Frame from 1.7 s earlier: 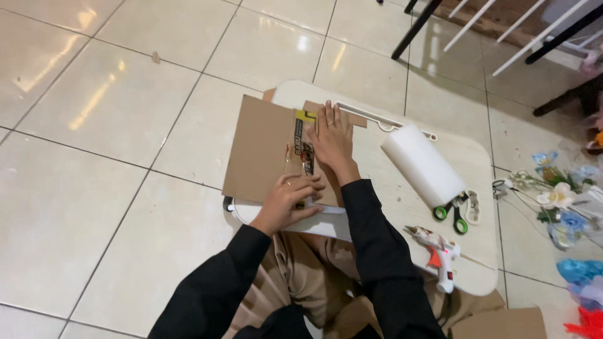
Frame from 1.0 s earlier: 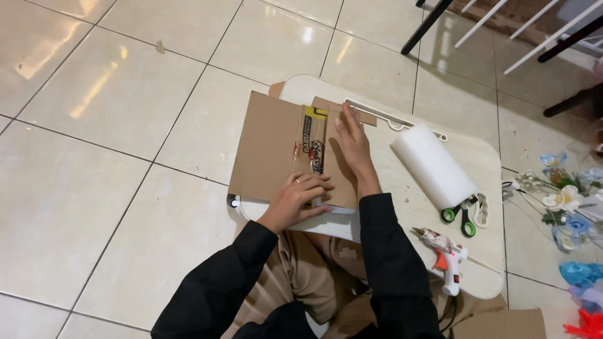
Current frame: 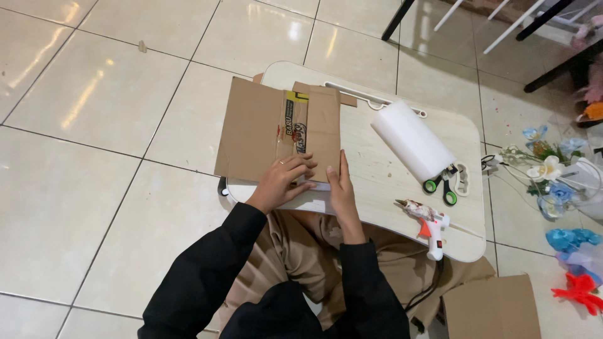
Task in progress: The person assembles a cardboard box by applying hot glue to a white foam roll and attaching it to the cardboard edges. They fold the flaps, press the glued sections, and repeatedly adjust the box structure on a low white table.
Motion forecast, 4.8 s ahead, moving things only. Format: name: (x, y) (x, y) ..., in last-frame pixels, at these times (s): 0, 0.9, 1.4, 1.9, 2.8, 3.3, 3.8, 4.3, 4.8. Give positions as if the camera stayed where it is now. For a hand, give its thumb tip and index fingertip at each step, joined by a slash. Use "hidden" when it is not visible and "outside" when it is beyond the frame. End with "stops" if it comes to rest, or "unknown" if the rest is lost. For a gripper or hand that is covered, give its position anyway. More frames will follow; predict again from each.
right hand: (331, 166)/(344, 149) (331, 103)/(332, 86) (333, 178)/(332, 155) (336, 127)/(335, 111) (333, 98)/(336, 84) (336, 158)/(343, 138) (330, 173)/(333, 153) (335, 172)/(335, 155) (333, 173)/(336, 158)

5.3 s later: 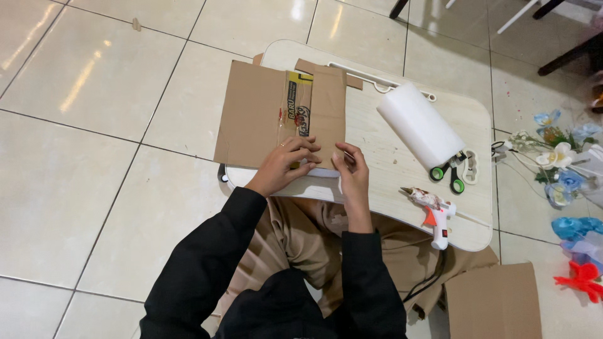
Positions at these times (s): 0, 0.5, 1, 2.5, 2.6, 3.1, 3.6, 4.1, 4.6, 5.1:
right hand: (334, 153)/(338, 143) (339, 116)/(354, 103) (332, 90)/(350, 84) (341, 77)/(341, 79) (341, 78)/(342, 79) (339, 76)/(341, 84) (344, 82)/(345, 87) (342, 79)/(339, 88) (342, 82)/(346, 88) (340, 148)/(341, 138)

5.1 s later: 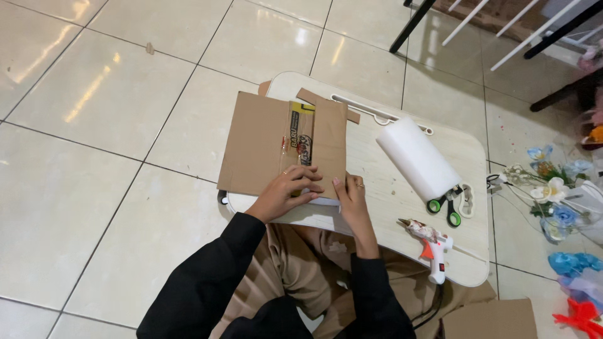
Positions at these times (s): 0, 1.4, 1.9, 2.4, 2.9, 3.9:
left hand: (319, 197)/(320, 192) (318, 197)/(320, 194) (312, 188)/(323, 190) (304, 199)/(320, 190) (312, 198)/(320, 188) (314, 198)/(327, 189)
right hand: (339, 178)/(341, 168) (342, 191)/(343, 172) (336, 192)/(337, 172) (336, 209)/(338, 175) (338, 210)/(345, 175) (330, 206)/(346, 175)

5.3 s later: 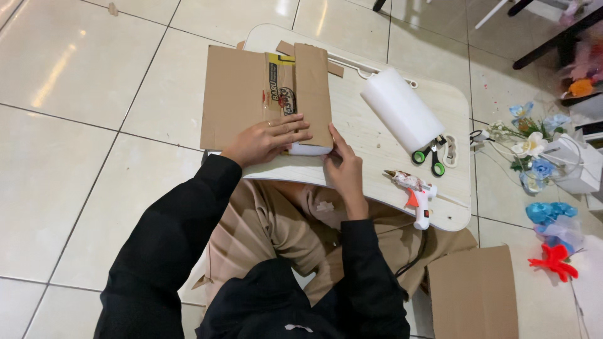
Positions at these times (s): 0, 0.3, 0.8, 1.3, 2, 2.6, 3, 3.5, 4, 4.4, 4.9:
folded brown cardboard box piece with printed tape and white foam: (270, 100) (268, 99) (272, 97) (281, 93) (307, 94) (307, 91) (304, 88) (309, 86) (317, 89) (303, 91) (272, 105)
left hand: (295, 149)/(311, 137) (296, 145)/(310, 134) (250, 142)/(237, 127) (281, 147)/(266, 147) (301, 143)/(292, 128) (297, 148)/(284, 120) (274, 103)/(280, 111) (278, 91)/(289, 74) (281, 94)/(274, 82) (254, 85)/(278, 68) (216, 115)/(234, 114)
right hand: (323, 158)/(330, 123) (323, 156)/(329, 124) (317, 152)/(323, 121) (303, 152)/(318, 126) (308, 152)/(320, 131) (305, 152)/(320, 130) (303, 150)/(320, 115) (304, 147)/(329, 108) (309, 152)/(328, 119) (308, 148)/(335, 107) (327, 163)/(327, 135)

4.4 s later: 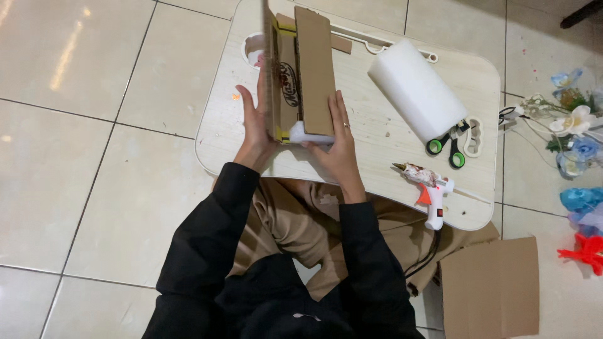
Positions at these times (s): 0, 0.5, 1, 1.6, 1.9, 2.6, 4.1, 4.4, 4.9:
folded brown cardboard box piece with printed tape and white foam: (294, 77) (259, 95) (276, 125) (279, 148) (277, 153) (281, 158) (291, 150) (293, 142) (293, 144)
left hand: (235, 74)/(267, 49) (193, 113)/(219, 107) (254, 162)/(247, 166) (170, 130)/(202, 122) (216, 152)/(214, 112) (240, 138)/(245, 135) (252, 128)/(258, 129) (250, 126)/(253, 129) (247, 133)/(252, 126)
right hand: (302, 142)/(331, 95) (322, 161)/(320, 130) (321, 171)/(328, 171) (341, 177)/(343, 173) (342, 178)/(360, 162) (350, 176)/(338, 166) (341, 161)/(338, 152) (344, 159)/(341, 157) (339, 160)/(339, 152)

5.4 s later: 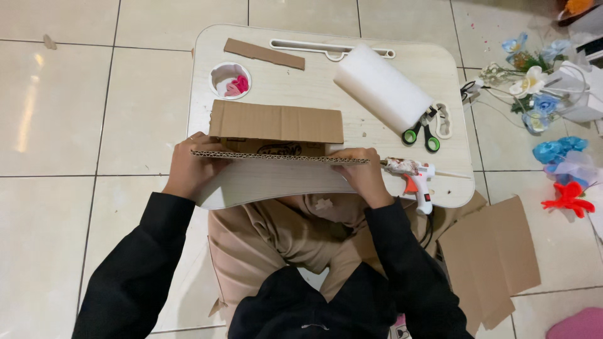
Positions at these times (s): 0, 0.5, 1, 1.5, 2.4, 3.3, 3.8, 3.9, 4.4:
folded brown cardboard box piece with printed tape and white foam: (278, 143) (276, 160) (277, 136) (276, 139) (276, 117) (277, 110) (270, 119) (268, 121) (272, 118)
left hand: (230, 157)/(228, 158) (228, 157)/(233, 157) (237, 159)/(221, 154) (234, 158)/(227, 152) (229, 146)/(221, 141) (226, 145)/(219, 140) (227, 149)/(220, 146) (234, 147)/(227, 143) (226, 146)/(219, 139)
right hand: (332, 164)/(328, 159) (327, 173)/(327, 159) (334, 157)/(339, 153) (336, 160)/(333, 155) (333, 159)/(333, 154) (334, 152)/(334, 154) (337, 156)/(334, 149) (334, 162)/(334, 150) (328, 165)/(335, 164)

